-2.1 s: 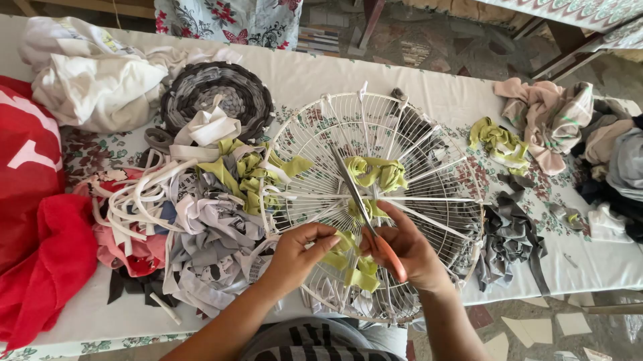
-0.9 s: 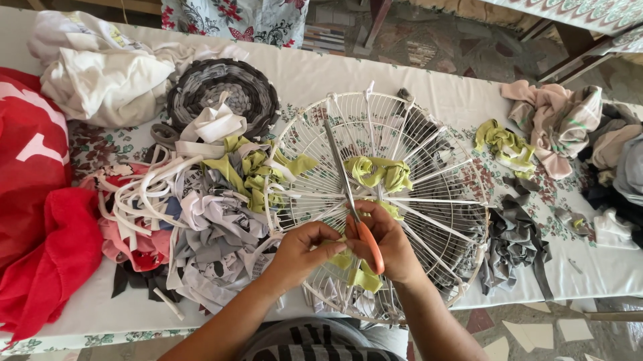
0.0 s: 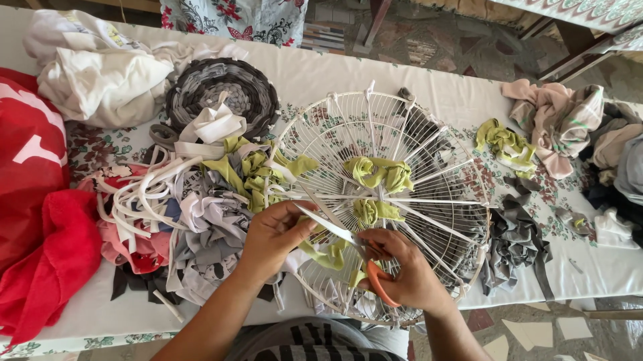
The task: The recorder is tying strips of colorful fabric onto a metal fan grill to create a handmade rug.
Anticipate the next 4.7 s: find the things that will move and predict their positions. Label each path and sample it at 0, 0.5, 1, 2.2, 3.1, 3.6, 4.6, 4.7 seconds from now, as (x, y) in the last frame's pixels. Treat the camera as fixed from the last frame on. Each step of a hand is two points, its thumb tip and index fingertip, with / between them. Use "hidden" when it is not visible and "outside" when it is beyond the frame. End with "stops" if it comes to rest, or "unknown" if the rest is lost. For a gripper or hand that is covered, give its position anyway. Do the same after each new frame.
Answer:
orange-handled scissors: (352, 239) (348, 237) (346, 237) (342, 237) (344, 241) (339, 220) stops
left hand: (313, 229)/(315, 211) (308, 230)/(309, 217) (308, 229)/(309, 217) (307, 231)/(307, 220) (307, 229)/(308, 217) (311, 237)/(318, 218) (332, 256)/(342, 251) (331, 260)/(341, 255)
right hand: (355, 283)/(362, 234) (348, 279)/(358, 232) (348, 277)/(357, 233) (344, 274)/(354, 235) (341, 271)/(352, 239) (353, 246)/(356, 228) (349, 241)/(346, 244) (346, 244)/(343, 247)

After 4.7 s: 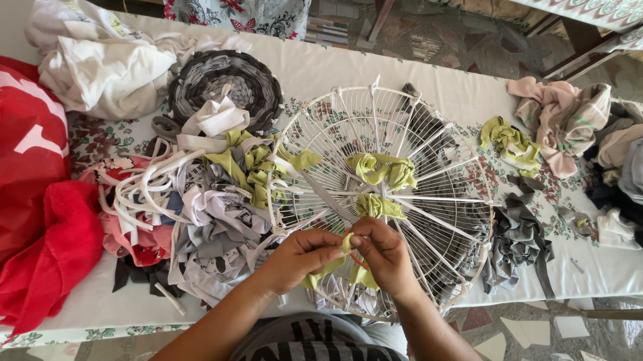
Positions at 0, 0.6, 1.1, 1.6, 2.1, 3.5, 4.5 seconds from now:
lime green fabric strip: (335, 263) (339, 258) (343, 238) (363, 244) (379, 231) (365, 268) (360, 241)
lime green fabric strip: (300, 159) (300, 159) (302, 162) (316, 224) (345, 202) (284, 219) (274, 225)
left hand: (336, 255)/(346, 250) (345, 247)/(344, 247) (280, 172)/(280, 153) (311, 198)/(307, 202) (286, 201)/(290, 193) (315, 215)/(319, 219) (315, 240)/(310, 239)
right hand: (352, 239)/(348, 242) (352, 250)/(350, 242) (364, 246)/(358, 243) (382, 250)/(381, 252) (446, 225)/(439, 220) (359, 262)/(362, 262) (355, 287)/(354, 281)

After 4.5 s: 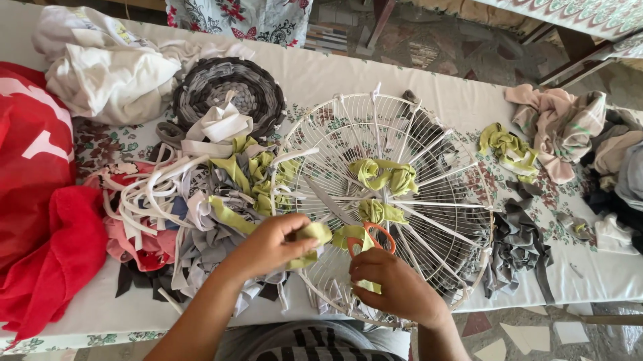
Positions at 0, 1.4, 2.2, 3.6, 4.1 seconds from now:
orange-handled scissors: (343, 216) (353, 209) (372, 215) (363, 234) (360, 235)
lime green fabric strip: (358, 246) (358, 275) stops
left hand: (313, 245)/(307, 245) (322, 235)/(322, 225) (330, 241)/(338, 233) (337, 241)/(340, 224) (338, 238)/(338, 226)
right hand: (353, 291)/(352, 286) (375, 245)/(380, 209) (347, 246)/(363, 199) (345, 239)/(367, 207) (345, 240)/(366, 210)

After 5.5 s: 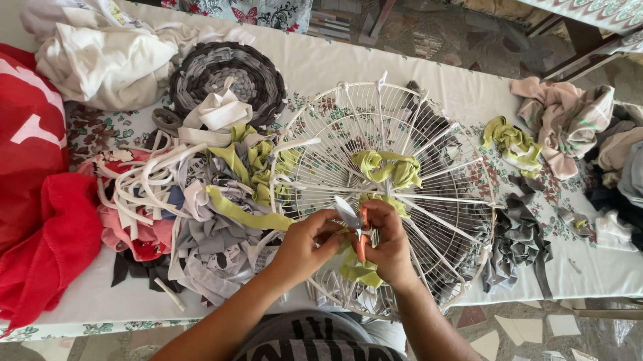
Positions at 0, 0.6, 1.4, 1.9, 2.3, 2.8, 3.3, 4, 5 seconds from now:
orange-handled scissors: (358, 227) (356, 215) (344, 223) (342, 223) (343, 223) (342, 220) (342, 220) (356, 196) (348, 194)
lime green fabric strip: (361, 270) (361, 270) (361, 270) (361, 270) (361, 270) (361, 270) (361, 270) (361, 270) (375, 269)
lime green fabric strip: (267, 222) (258, 221) (299, 231) (302, 231) (303, 232) (306, 232) (305, 231) (304, 238) (275, 221)
left hand: (342, 242)/(346, 216) (323, 221)/(321, 210) (309, 217)/(310, 206) (308, 216)/(308, 206) (307, 212)/(307, 205) (306, 208)/(302, 203) (308, 205)/(301, 201) (321, 215)/(317, 207) (331, 232)/(345, 231)
right hand: (346, 237)/(366, 203) (356, 255)/(367, 206) (357, 259)/(356, 214) (353, 259)/(353, 213) (349, 258)/(352, 215) (344, 257)/(353, 215) (345, 255)/(352, 216) (368, 232)/(371, 198) (399, 261)/(397, 262)

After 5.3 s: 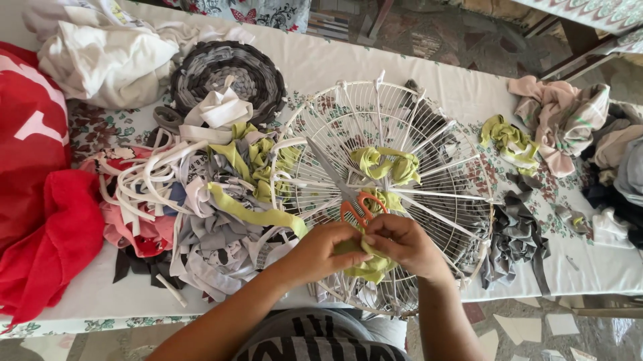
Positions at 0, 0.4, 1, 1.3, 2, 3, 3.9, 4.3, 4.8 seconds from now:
lime green fabric strip: (371, 265) (366, 263) (364, 265) (365, 257) (358, 254) (357, 252) (354, 250) stops
lime green fabric strip: (275, 218) (271, 220) (306, 223) (306, 223) (267, 217) stops
left hand: (359, 256)/(362, 246) (348, 248)/(347, 234) (325, 223)/(319, 226) (307, 214)/(301, 223) (320, 219)/(323, 178) (349, 224)/(350, 217) (344, 223)/(346, 215) (343, 220)/(341, 220) (341, 227)/(347, 224)
right hand: (370, 245)/(365, 243) (353, 240)/(352, 237) (345, 238)/(340, 234) (366, 224)/(363, 219) (361, 216)/(360, 217) (354, 222)/(351, 224) (353, 227)/(348, 219) (340, 234)/(345, 230) (351, 235)/(350, 229)

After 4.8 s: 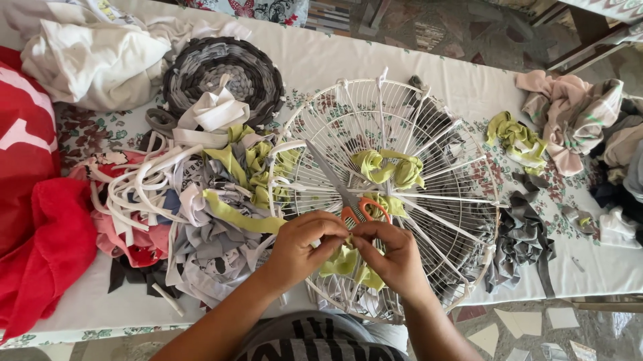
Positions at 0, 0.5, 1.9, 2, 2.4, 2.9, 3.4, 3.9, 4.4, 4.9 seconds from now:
lime green fabric strip: (352, 265) (364, 265) (362, 267) (363, 269) (361, 266) (367, 269) (365, 268) (391, 259) (382, 256) (377, 262)
lime green fabric strip: (267, 226) (269, 226) (269, 229) (270, 228) (270, 229) (275, 229) (274, 229) (347, 212) (363, 222) (347, 226)
left hand: (342, 236)/(348, 233) (349, 251)/(351, 253) (350, 242)/(352, 239) (351, 243)/(354, 240) (345, 229)/(352, 230) (355, 248)/(351, 267) (344, 242)/(350, 246) (300, 212)/(299, 226) (341, 231)/(341, 233) (321, 218)/(317, 231)
right hand: (352, 243)/(351, 237) (377, 226)/(367, 225) (368, 234)/(361, 235) (358, 244)/(361, 236) (370, 235)/(370, 235) (388, 223)/(379, 223) (381, 230)/(372, 226) (481, 207)/(476, 206) (418, 211)/(402, 208) (383, 221)/(383, 221)

